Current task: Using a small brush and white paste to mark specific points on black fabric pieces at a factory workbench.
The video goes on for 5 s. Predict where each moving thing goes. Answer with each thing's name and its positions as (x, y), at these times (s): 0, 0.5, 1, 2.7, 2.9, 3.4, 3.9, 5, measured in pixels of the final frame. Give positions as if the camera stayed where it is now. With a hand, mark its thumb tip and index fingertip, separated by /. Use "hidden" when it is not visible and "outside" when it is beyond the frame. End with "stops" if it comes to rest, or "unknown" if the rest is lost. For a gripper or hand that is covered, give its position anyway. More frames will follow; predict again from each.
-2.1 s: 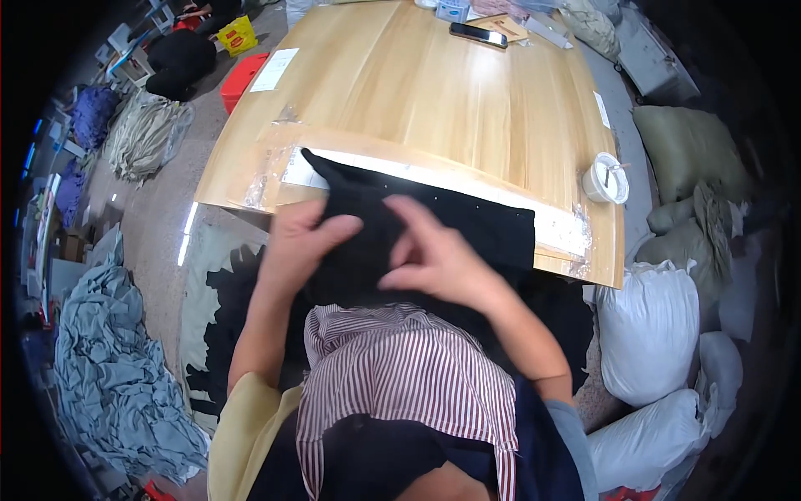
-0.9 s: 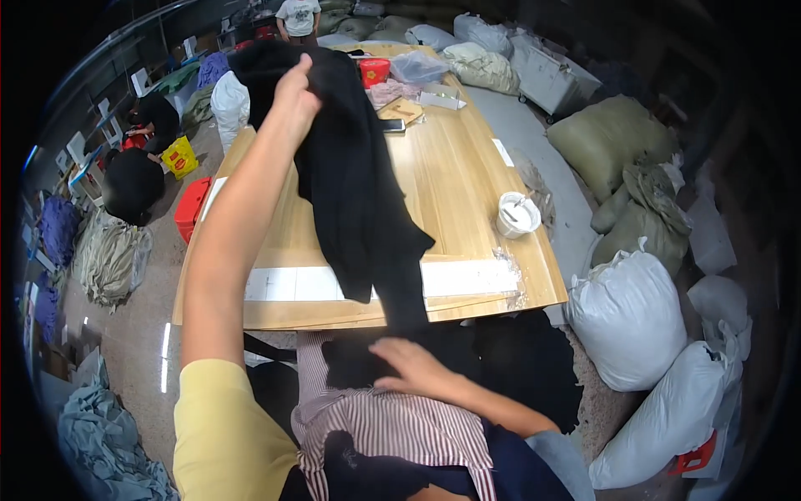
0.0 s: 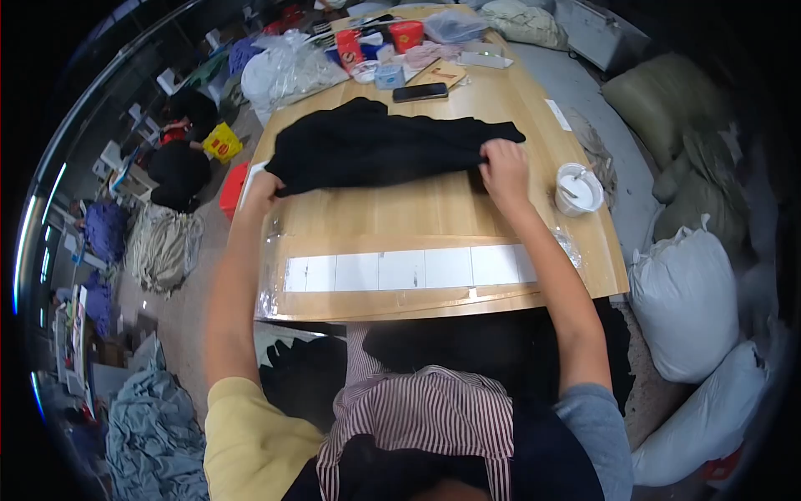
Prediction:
black fabric piece: (382, 148) (395, 177) (390, 166) (388, 196) stops
small thin brush: (568, 192) (568, 192) (568, 192) (568, 192) (568, 192) (568, 192) (588, 182) (489, 243)
left hand: (283, 179)/(282, 175) (333, 226)/(316, 228) (289, 215)/(284, 220) (492, 273)/(501, 268) (504, 271)/(515, 267) (515, 284)/(521, 266) (518, 312)/(528, 269) (529, 291)/(523, 259)
right hand: (488, 169)/(486, 160) (502, 244)/(491, 225) (554, 208)/(542, 187) (506, 258)/(501, 253) (516, 256)/(513, 253) (548, 193)/(559, 188) (582, 193)/(584, 198) (483, 237)/(479, 244)

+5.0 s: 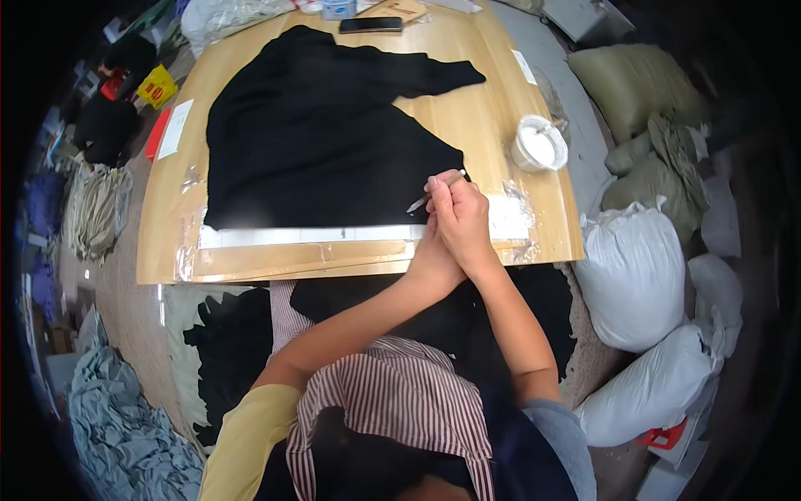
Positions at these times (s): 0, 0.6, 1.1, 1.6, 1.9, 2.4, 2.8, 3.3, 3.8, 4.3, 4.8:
black fabric piece: (319, 140) (319, 140) (319, 140) (319, 140) (319, 140) (319, 140) (319, 140) (267, 121) (188, 420) hidden hidden
black fabric piece: (369, 301) (369, 301) (369, 301) (369, 301) (369, 301) (369, 301) (369, 301) (369, 301) (369, 301) (400, 294) (432, 279)
small thin brush: (434, 192) (331, 183) (299, 192) (252, 190) (370, 184) (394, 192) (558, 148) (537, 150) stops
left hand: (476, 248)/(471, 212) (477, 252)/(478, 220) (477, 251)/(478, 220) (479, 265)/(479, 218) (476, 253)/(478, 219) (475, 254)/(472, 213) (281, 91)/(251, 67) (153, 86)/(158, 83) (235, 477)/(237, 474) (329, 336)/(329, 296) (422, 352)/(436, 336)
right hand: (427, 184)/(421, 191) (327, 171)/(332, 181) (289, 184)/(298, 190) (244, 181)/(254, 186) (362, 171)/(364, 181) (401, 181)/(397, 190) (556, 144)/(558, 149) (374, 249)/(366, 234) (366, 334)/(349, 306) (399, 307)/(391, 287) (483, 239)/(468, 231)

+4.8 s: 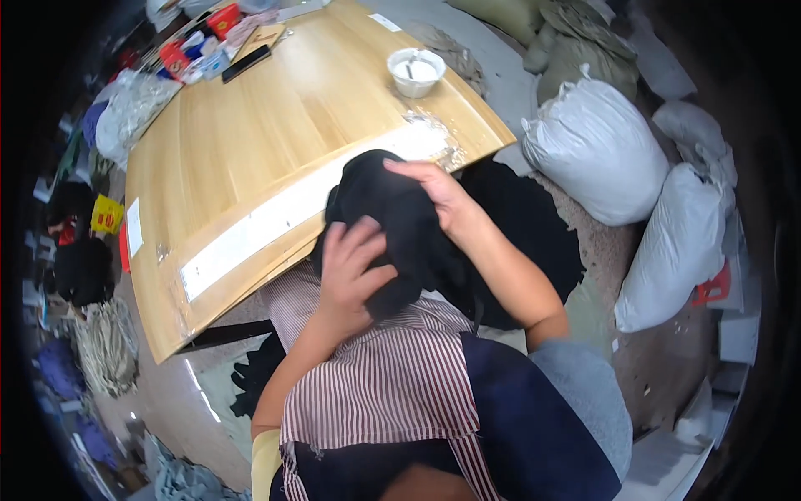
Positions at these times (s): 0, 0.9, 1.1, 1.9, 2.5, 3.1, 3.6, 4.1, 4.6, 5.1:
black fabric piece: (394, 232) (318, 313) (336, 307) (317, 267) (324, 266) (317, 258) (307, 263) stops
small thin brush: (409, 71) (409, 71) (409, 71) (409, 71) (409, 71) (409, 71) (416, 63) (445, 71) (389, 140) (344, 159)
left hand: (386, 279)/(387, 257) (256, 385)/(222, 307) (289, 339)/(274, 304) (192, 280)/(196, 273) (196, 278)/(194, 282) (402, 202)/(398, 171) (400, 215)/(399, 170) (401, 212)/(400, 170) (403, 212)/(402, 167) (404, 194)/(400, 163)
right hand: (390, 160)/(377, 162) (368, 297)/(360, 288) (288, 306)/(289, 301) (370, 163)/(374, 162) (363, 165)/(372, 162) (391, 157)/(399, 155) (408, 73)/(416, 66) (435, 72)/(437, 77) (386, 134)/(388, 138) (345, 142)/(350, 153)

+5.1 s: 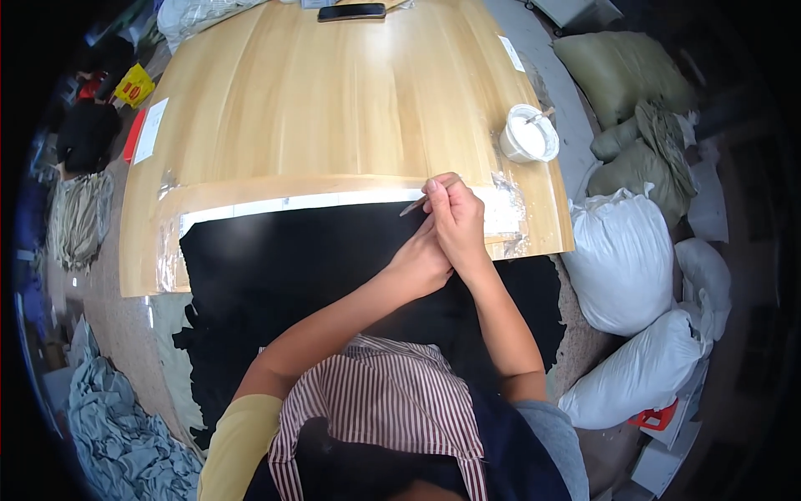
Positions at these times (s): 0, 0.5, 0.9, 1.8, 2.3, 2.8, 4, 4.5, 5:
black fabric piece: (319, 263) (319, 263) (319, 263) (319, 263) (338, 270) (348, 135) (319, 99) (316, 84) (283, 125)
small thin brush: (423, 199) (349, 194) (286, 200) (419, 136) (515, 123) stops
left hand: (457, 258)/(471, 227) (467, 261)/(470, 228) (471, 258)/(473, 228) (390, 296)/(394, 274) (218, 327)/(219, 308) outside (226, 119)/(227, 128) (164, 113)/(163, 125) (187, 189)/(177, 195)
right hand: (434, 183)/(431, 194) (351, 178)/(357, 187) (281, 183)/(290, 190) (456, 124)/(441, 129) (523, 151)/(538, 136) (369, 314)/(387, 273) (379, 198)/(372, 165) (390, 159)/(381, 136) (424, 186)/(404, 179)

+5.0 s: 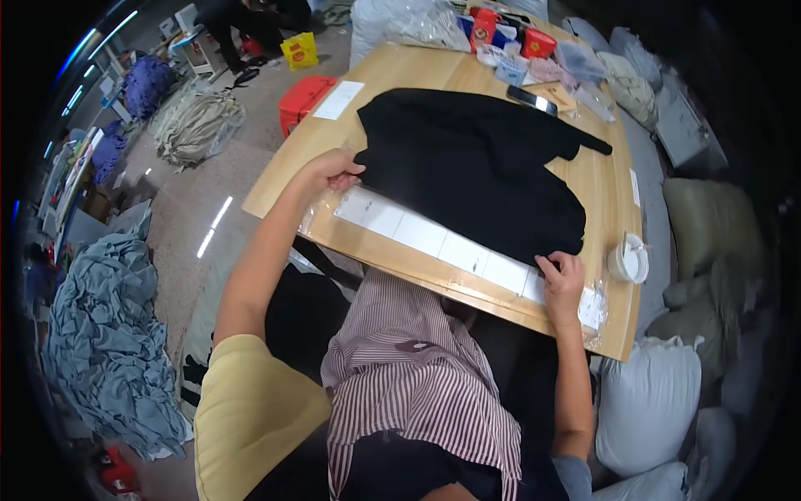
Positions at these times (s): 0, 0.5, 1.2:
black fabric piece: (469, 169) (470, 182) (507, 198)
left hand: (363, 168)/(353, 166) (357, 196)/(351, 199) (542, 293)/(553, 291)
right hand: (553, 266)/(544, 255) (550, 299)/(542, 284) (613, 236)/(628, 233)

